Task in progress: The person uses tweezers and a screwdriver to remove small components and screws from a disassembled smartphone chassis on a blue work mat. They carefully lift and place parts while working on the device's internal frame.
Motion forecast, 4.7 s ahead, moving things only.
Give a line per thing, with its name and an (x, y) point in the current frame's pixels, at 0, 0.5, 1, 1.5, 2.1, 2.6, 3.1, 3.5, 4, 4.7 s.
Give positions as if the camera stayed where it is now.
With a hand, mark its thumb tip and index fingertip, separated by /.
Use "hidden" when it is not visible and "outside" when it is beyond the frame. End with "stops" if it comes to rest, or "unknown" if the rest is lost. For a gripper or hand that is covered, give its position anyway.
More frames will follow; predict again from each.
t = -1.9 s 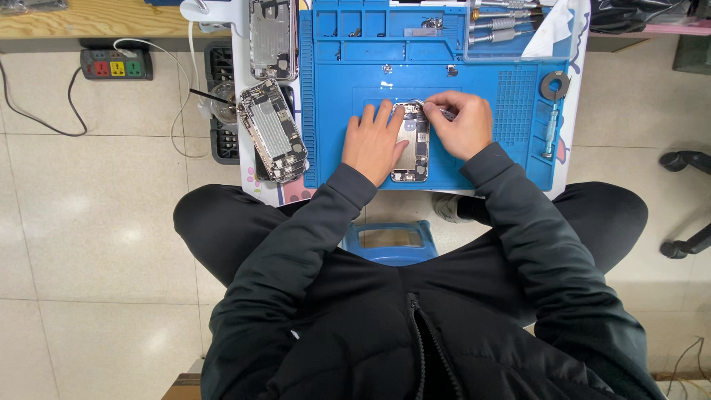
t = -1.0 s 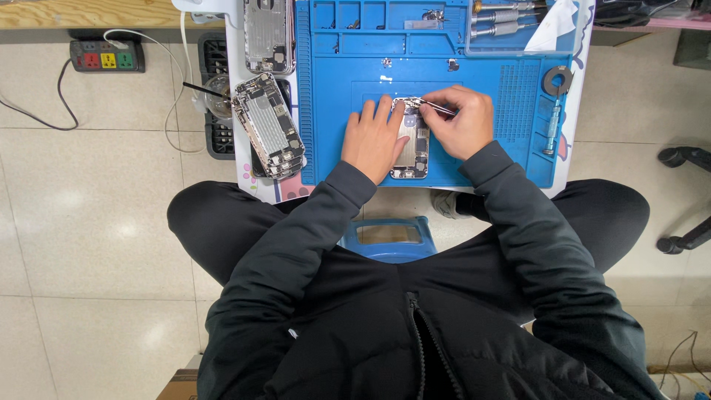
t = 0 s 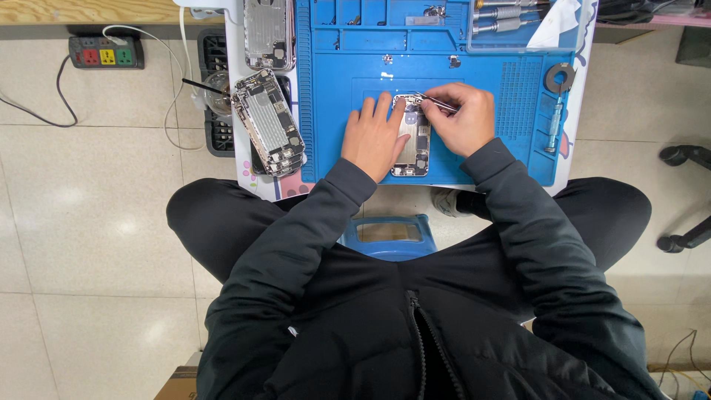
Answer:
metal tweezers: (440, 103) (441, 104) (452, 94) (455, 89) (430, 101) (452, 76) (439, 65) (439, 66) (440, 67) (432, 100)
left hand: (407, 135)/(401, 102) (408, 135)/(401, 102) (406, 137)/(397, 104) (405, 132)/(391, 102) (403, 132)/(395, 103) (405, 133)/(390, 97) (406, 133)/(390, 99) (406, 135)/(391, 99) (405, 134)/(391, 100) (400, 87)/(401, 84)
right hand: (429, 99)/(428, 92) (430, 100)/(428, 92) (446, 89)/(444, 84) (449, 87)/(453, 86) (443, 89)/(448, 74) (433, 71)/(438, 71) (424, 59)/(428, 63) (424, 59)/(428, 63) (423, 59)/(427, 64) (426, 93)/(426, 94)

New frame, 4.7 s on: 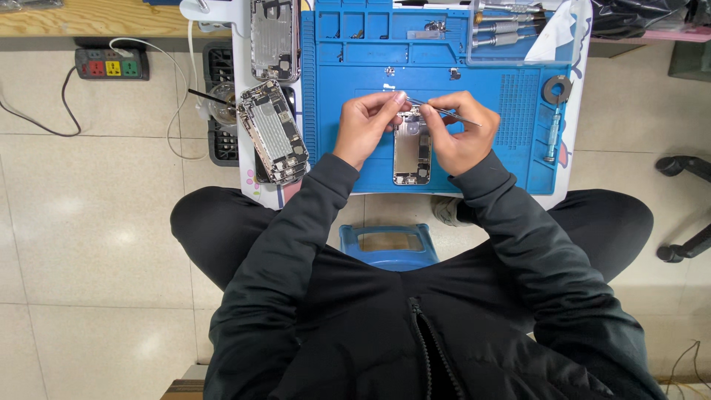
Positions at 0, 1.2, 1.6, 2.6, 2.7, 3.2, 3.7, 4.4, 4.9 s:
metal tweezers: (437, 109) (514, 113) (512, 106) (503, 87) stops
light blue precision screwdriver: (553, 134) (553, 134) (553, 134) (553, 134) (554, 132) (558, 123) (561, 107) (488, 99) (482, 110)
left hand: (405, 97)/(405, 94) (420, 111)/(417, 104) (420, 116)/(418, 109) (421, 122)/(421, 115) (421, 120)/(421, 118) (421, 117)/(420, 119) (421, 114)/(420, 116) (423, 119)/(425, 115) (426, 122)/(428, 118)
right hand: (431, 103)/(430, 103) (495, 101)/(493, 87) (497, 96)/(495, 82) (500, 95)/(509, 79) (535, 91)/(541, 89) (554, 126)/(560, 127) (554, 100)/(563, 98) (493, 87)/(470, 95) (455, 109)/(454, 108)

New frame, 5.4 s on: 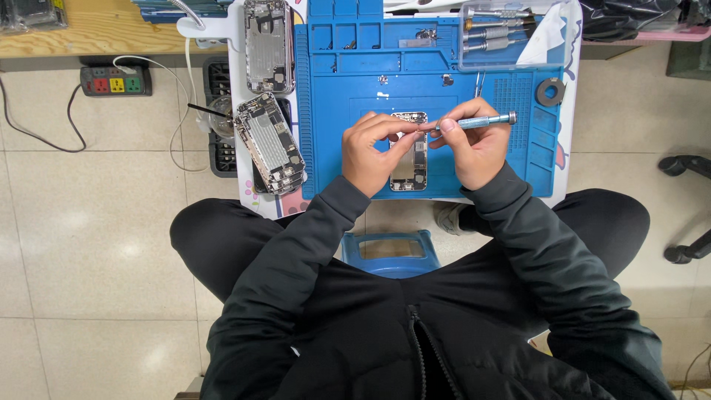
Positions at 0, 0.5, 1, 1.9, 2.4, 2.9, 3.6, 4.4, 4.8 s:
light blue precision screwdriver: (474, 122) (471, 122) (470, 120) (471, 119) (467, 107) (431, 102) (428, 104) (426, 105) (419, 104)
left hand: (418, 131)/(421, 126) (419, 132)/(421, 128) (420, 131)/(420, 127) (418, 132)/(417, 130) (406, 157)/(394, 125) (414, 157)/(395, 119) stops
right hand: (443, 119)/(444, 122) (441, 120)/(443, 123) (442, 118)/(443, 121) (443, 116)/(444, 120) (443, 102)/(446, 103) (414, 100)/(417, 105) (410, 102)/(416, 108) (408, 103)/(413, 107) (401, 106)/(408, 106)

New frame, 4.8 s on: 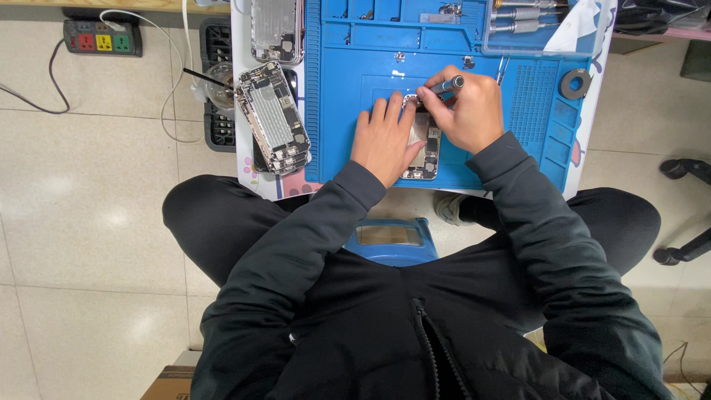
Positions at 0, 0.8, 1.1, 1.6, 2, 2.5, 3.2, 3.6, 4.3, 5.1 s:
right hand: (419, 88)/(427, 89) (412, 91)/(428, 69) (432, 73)/(427, 69) (421, 80)/(418, 71) (423, 74)/(420, 69) (422, 73)/(424, 69) (418, 75)/(421, 68) (416, 79)/(419, 73) stops

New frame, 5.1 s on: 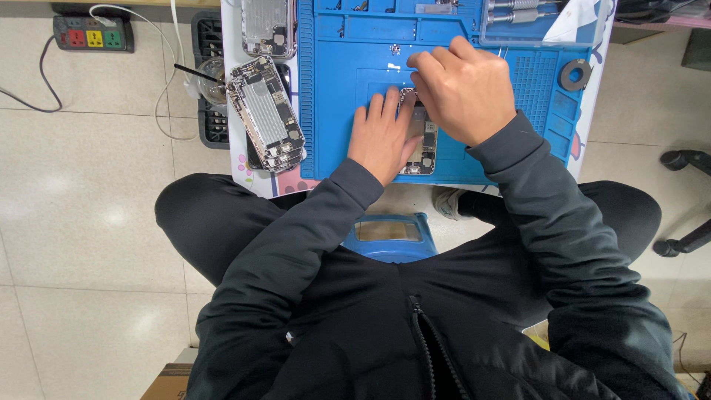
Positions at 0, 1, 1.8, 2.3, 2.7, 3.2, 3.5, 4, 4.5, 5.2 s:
right hand: (412, 74)/(415, 62) (415, 74)/(413, 63) (416, 77)/(413, 66) (417, 76)/(424, 72) (413, 81)/(424, 79) (414, 77)/(425, 74) (414, 78)/(435, 93) (414, 76)/(416, 70) (421, 74)/(416, 68) (411, 76)/(427, 83)

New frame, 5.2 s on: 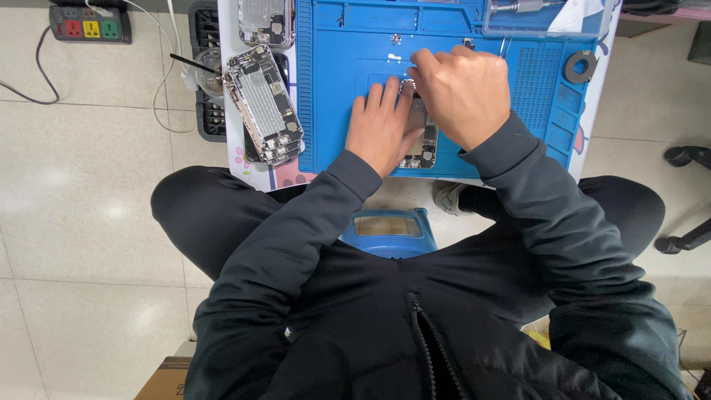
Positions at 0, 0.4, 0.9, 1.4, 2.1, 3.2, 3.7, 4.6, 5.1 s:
light blue precision screwdriver: hidden hidden (452, 78) (481, 61) (448, 75) (433, 58) (434, 61) (437, 63) (449, 59)
right hand: (412, 66)/(428, 73) (416, 67)/(433, 74) (438, 74)/(444, 54) (484, 49)/(465, 48) (424, 68)/(428, 75) (409, 62)/(422, 74) (410, 66)/(421, 73) (412, 66)/(422, 71) (423, 59)/(431, 78)

